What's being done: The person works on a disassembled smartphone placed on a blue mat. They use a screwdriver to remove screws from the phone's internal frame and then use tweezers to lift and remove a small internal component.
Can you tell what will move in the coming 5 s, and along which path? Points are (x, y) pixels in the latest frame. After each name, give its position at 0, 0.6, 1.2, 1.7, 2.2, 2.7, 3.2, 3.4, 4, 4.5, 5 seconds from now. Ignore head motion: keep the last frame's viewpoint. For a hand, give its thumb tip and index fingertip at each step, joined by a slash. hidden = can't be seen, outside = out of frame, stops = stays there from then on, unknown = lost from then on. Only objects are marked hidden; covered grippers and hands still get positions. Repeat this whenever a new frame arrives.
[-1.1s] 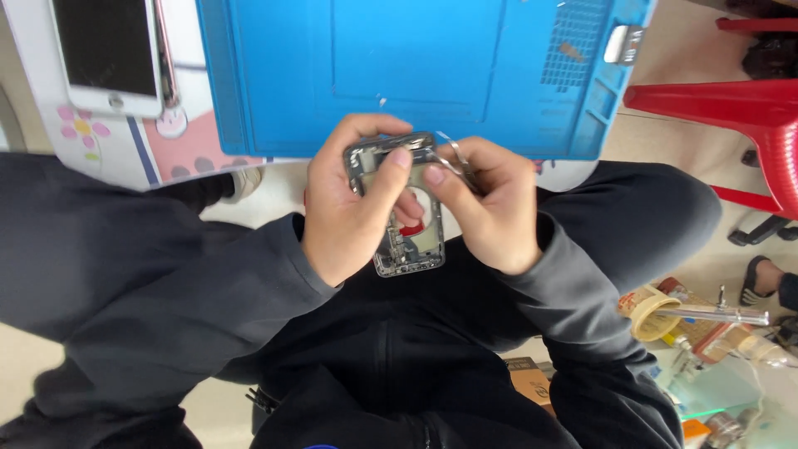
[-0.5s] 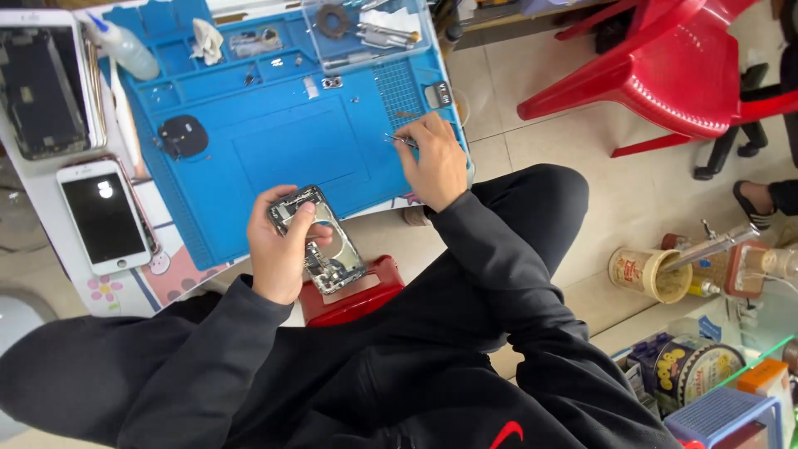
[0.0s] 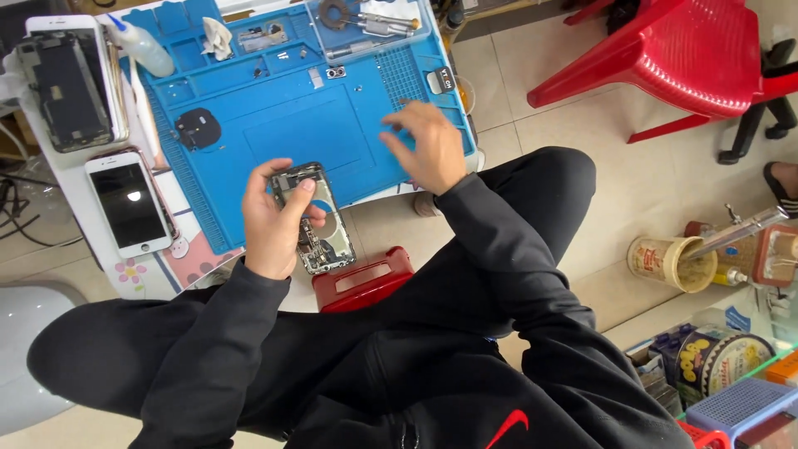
disassembled smartphone frame: (313, 218) (300, 149) (286, 137) (288, 135) (282, 136) stops
silver precision screwdriver: (387, 27) (387, 27) (362, 20) (376, 29) (358, 65) (335, 112) (333, 119) (331, 121) (328, 123) (320, 126) (312, 129)
left hand: (313, 183)/(291, 160) (328, 159)/(288, 89) (307, 164)/(305, 132) (305, 160)/(304, 131) (305, 154)/(306, 130) (306, 156)/(307, 130) (308, 153)/(315, 131) (308, 155)/(315, 129) (308, 154)/(313, 129) (305, 155)/(313, 129) (303, 150)/(310, 130)
right hand: (383, 137)/(383, 127) (330, 129)/(329, 128) (377, 18)/(381, 26) (387, 31)/(410, 29) (370, 44)/(383, 54) (335, 118)/(339, 115) (338, 128)/(334, 123) (335, 129)/(335, 124) (335, 131)/(332, 124) (324, 129)/(323, 116) (337, 128)/(317, 128)

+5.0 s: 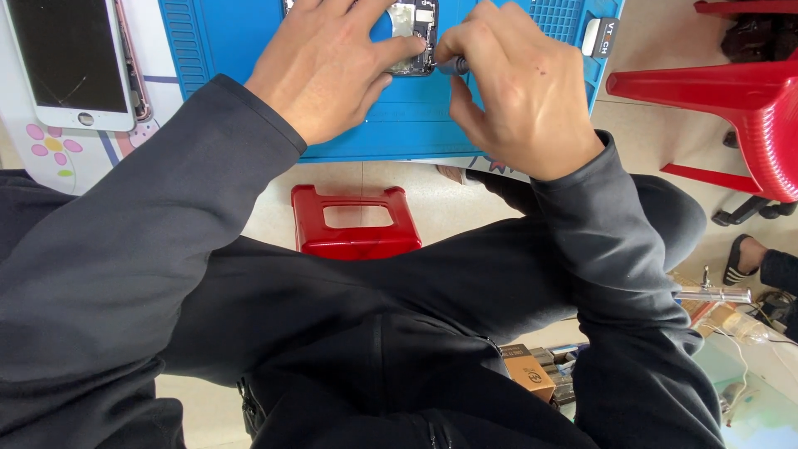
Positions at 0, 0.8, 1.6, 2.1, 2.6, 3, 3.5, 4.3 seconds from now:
silver precision screwdriver: (460, 65) (470, 57) (485, 56) (473, 62) (471, 70) (472, 69) (474, 68) (456, 70)
right hand: (474, 65)/(451, 56) (454, 42)/(462, 32) (470, 51)/(489, 31) (455, 54)/(466, 42) (448, 53)/(464, 58) (451, 50)/(463, 54) (452, 50)/(464, 52) (464, 66)/(440, 53)

